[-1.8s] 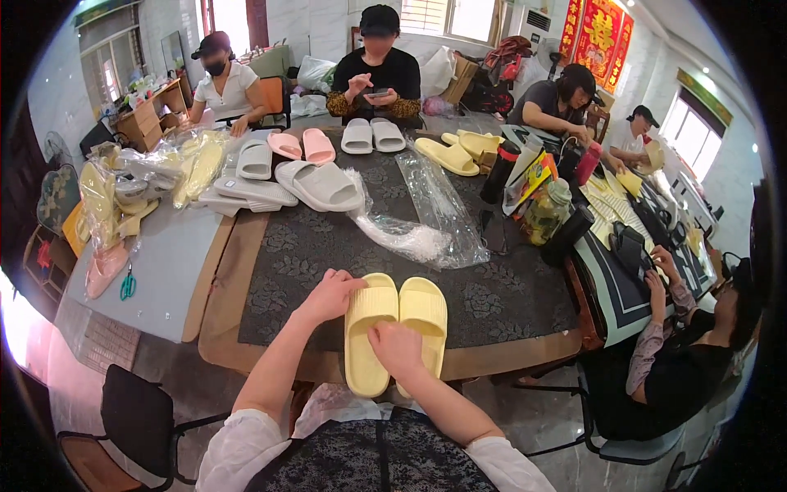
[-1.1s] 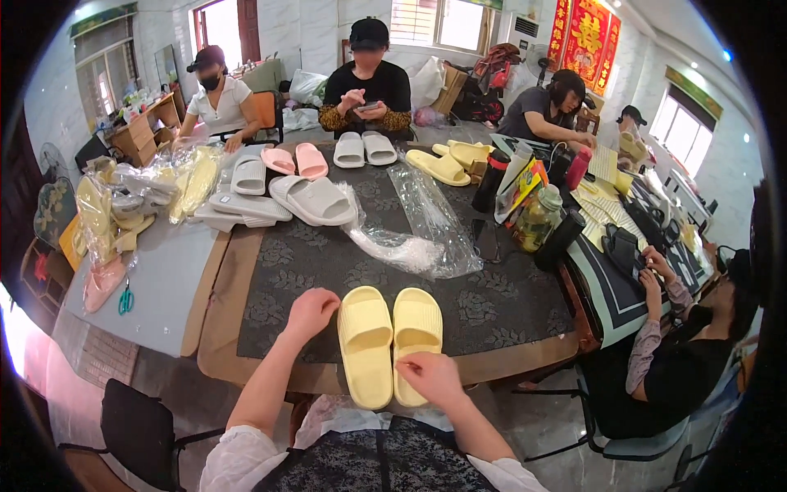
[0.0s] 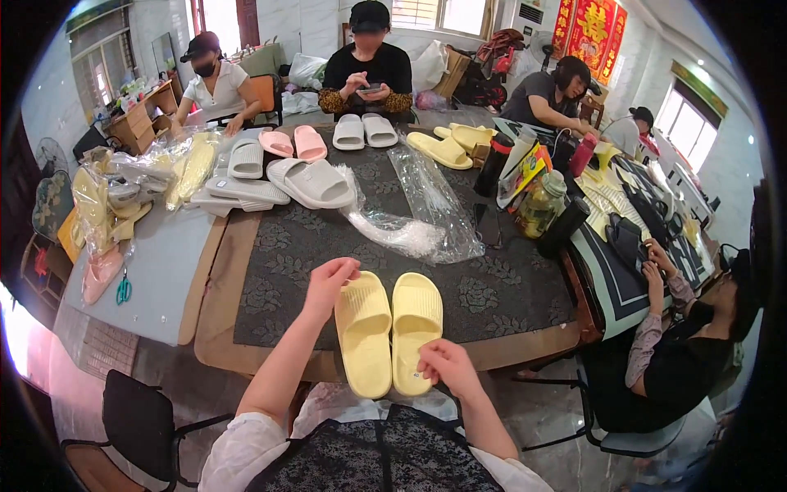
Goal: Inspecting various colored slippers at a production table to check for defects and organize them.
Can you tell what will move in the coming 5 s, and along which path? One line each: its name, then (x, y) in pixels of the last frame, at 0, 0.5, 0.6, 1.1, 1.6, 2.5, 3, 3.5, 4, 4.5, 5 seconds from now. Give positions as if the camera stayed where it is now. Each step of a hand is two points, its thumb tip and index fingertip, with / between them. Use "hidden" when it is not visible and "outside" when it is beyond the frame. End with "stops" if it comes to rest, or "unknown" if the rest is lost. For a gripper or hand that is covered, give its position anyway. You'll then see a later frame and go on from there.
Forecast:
yellow slipper: (417, 331) (417, 331) (416, 333) (417, 336) (409, 347) stops
left hand: (351, 264)/(357, 264) (413, 287)/(408, 288) (413, 289)/(408, 290) (415, 298)/(413, 300) (414, 294)/(413, 294) (390, 268)/(394, 267) (390, 266)/(393, 258) (390, 268)/(394, 265) (392, 271)/(395, 268) stops
right hand: (426, 348)/(424, 354) (410, 316)/(407, 318) (409, 319)/(406, 321) (405, 331)/(401, 326) (403, 367)/(401, 348) (395, 279)/(400, 275) (401, 277)/(402, 273) stops

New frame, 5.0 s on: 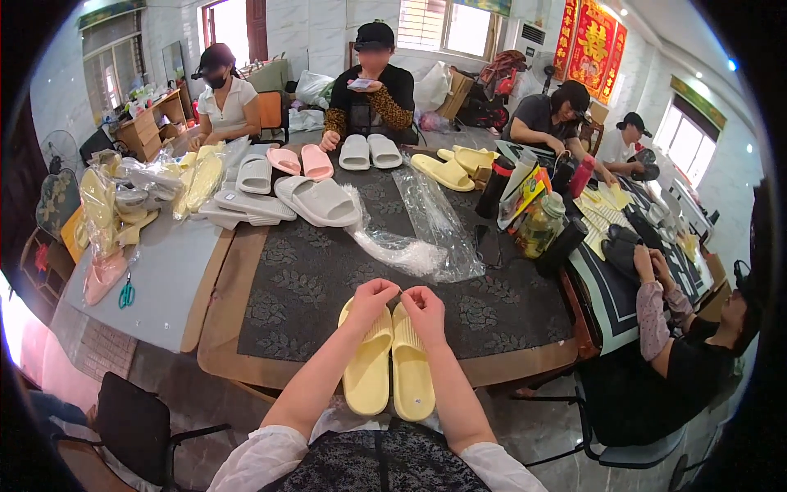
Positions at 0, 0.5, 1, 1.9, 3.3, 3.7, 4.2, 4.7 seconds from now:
yellow slipper: (412, 362) (412, 362) (412, 362) (412, 362) (412, 362) (412, 362) (413, 351) (415, 336)
left hand: (397, 290)/(398, 289) (396, 288)/(397, 288) (400, 291)/(401, 290) (399, 291)/(400, 290) (401, 291)/(403, 290) (399, 288)/(402, 286) (393, 275)/(394, 271) (337, 207)/(316, 182)
right hand: (405, 295)/(407, 295) (406, 295)/(407, 296) (407, 295)/(409, 294) (406, 295)/(408, 295) (410, 294)/(412, 294) (412, 292)/(415, 292) (388, 378)/(409, 368) (383, 349)/(404, 357)

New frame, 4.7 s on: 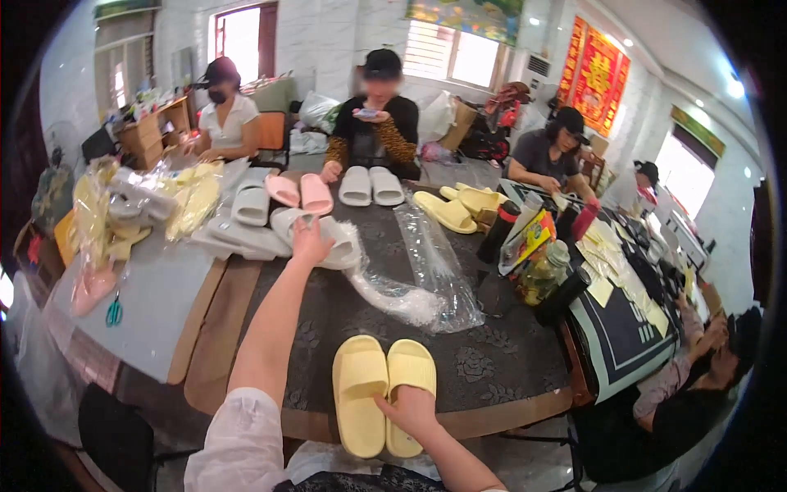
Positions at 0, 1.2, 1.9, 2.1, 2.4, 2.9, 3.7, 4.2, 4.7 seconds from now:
yellow slipper: (360, 394) (518, 360) (640, 329) stops
yellow slipper: (411, 391) (546, 375) (658, 327) stops
light gray slipper: (290, 228) (356, 363) (352, 362) (356, 364) (360, 375) (370, 393) (368, 393) (366, 391) (375, 391)
light gray slipper: (330, 245) (386, 422) (387, 420) (403, 411) (420, 404) (428, 394) stops
thin clear plastic tie: hidden hidden hidden hidden hidden hidden (474, 326) (440, 358) (394, 394)
left hand: (333, 243)/(313, 215) (391, 419)/(382, 396) (370, 369)/(347, 331) (379, 367)/(349, 333) (373, 363)/(347, 335) (383, 382)/(382, 352) (383, 380)/(380, 352) (382, 379)/(381, 351) (389, 407)/(391, 396)
right hand: (375, 397)/(396, 404) (486, 378)/(510, 361) (373, 413)/(381, 396) (383, 397)/(401, 393) (424, 401)/(426, 390) (423, 390)/(418, 382) (484, 332)/(480, 332) (615, 401)/(608, 391) (397, 403)/(399, 387)

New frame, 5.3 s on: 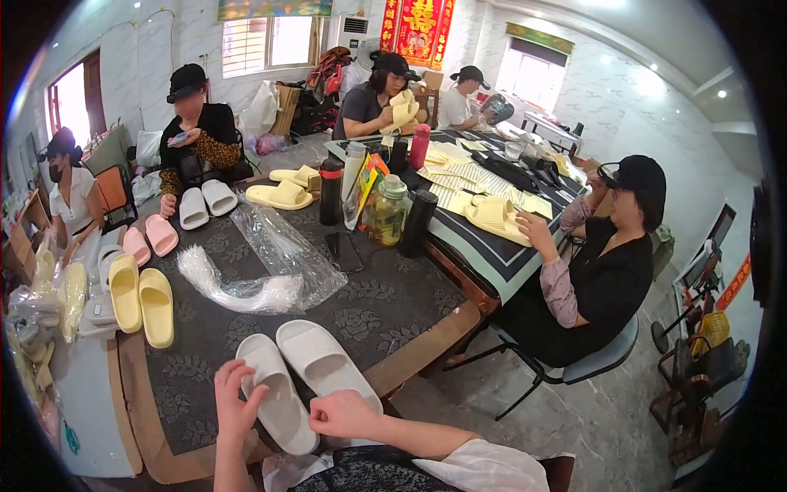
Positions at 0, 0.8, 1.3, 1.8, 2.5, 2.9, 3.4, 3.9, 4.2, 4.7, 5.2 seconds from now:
light gray slipper: (275, 392) (282, 401) (284, 403) (286, 403) (278, 415) stops
light gray slipper: (327, 368) (327, 368) (327, 368) (327, 368) (327, 368) (331, 384) (332, 388) (328, 400) stops
left hand: (261, 388)/(252, 375) (260, 364)/(256, 367) (259, 364)/(255, 360) (254, 364)/(249, 353) (272, 336)/(274, 332) (297, 347)/(297, 348) (303, 356)/(303, 357) (277, 341)/(280, 336) (268, 339)/(270, 333) stops
right hand: (311, 421)/(319, 419) (274, 399)/(284, 398) (310, 414)/(311, 407) (402, 365)/(402, 366) (332, 384)/(335, 384) (312, 375)/(307, 377) (318, 382)/(313, 381) (313, 378)/(311, 364) (276, 347)/(277, 336) (286, 338)/(285, 335) (285, 341)/(284, 338)

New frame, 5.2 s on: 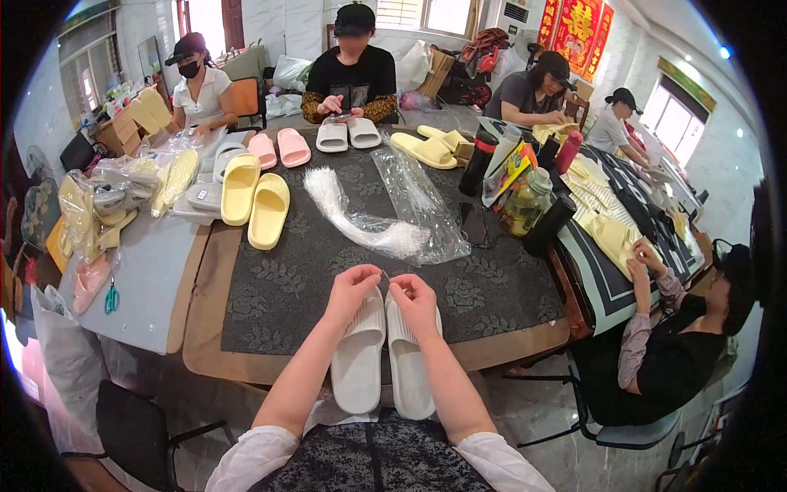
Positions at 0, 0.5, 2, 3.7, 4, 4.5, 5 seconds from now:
left hand: (377, 278)/(379, 272) (376, 276)/(379, 272) (379, 282)/(381, 280) (381, 283)/(382, 282) (381, 281)/(382, 281) (381, 282)/(381, 281) (313, 244)/(285, 223)
right hand: (392, 286)/(392, 282) (390, 288)/(390, 286) (389, 289)/(390, 287) (390, 286)/(390, 284) (388, 288)/(389, 287) (391, 286)/(393, 284) (405, 320)/(409, 310)

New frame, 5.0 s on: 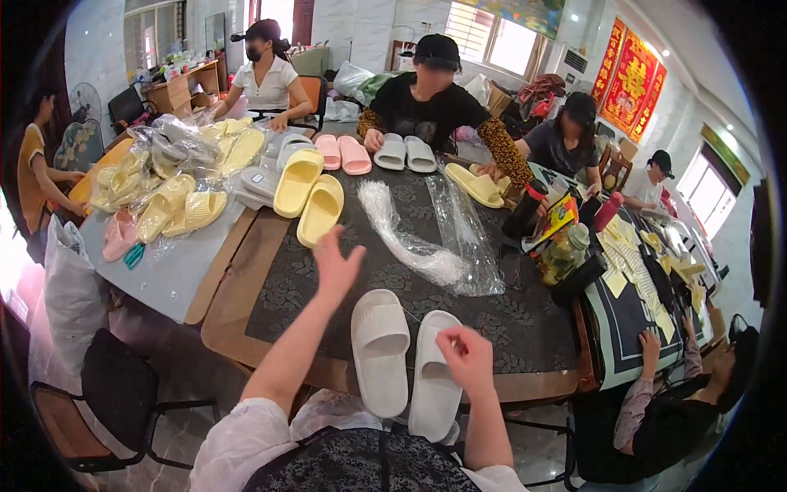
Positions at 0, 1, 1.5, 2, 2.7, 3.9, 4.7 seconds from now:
light gray slipper: (380, 352) (385, 351) (501, 350) (641, 314) stops
light gray slipper: (435, 375) (438, 356) (537, 358) (563, 345) stops
yellow slipper: (296, 182) (322, 249) (349, 308) (390, 343) (371, 355) (366, 367) (366, 367)
yellow slipper: (321, 210) (350, 279) (377, 349) (424, 379) (416, 363) (412, 371) (412, 371)
left hand: (362, 253)/(338, 227) (315, 290)/(300, 270) (340, 376)/(330, 351) (365, 408)/(367, 386) (397, 329)/(391, 316) (402, 291)/(402, 286) (406, 297)/(404, 293)
right hand: (439, 342)/(445, 334) (396, 355)/(420, 361) (515, 349)/(527, 357) (448, 384)/(468, 351) (430, 358)/(434, 335) (407, 307)/(407, 305) (413, 302)/(413, 301)

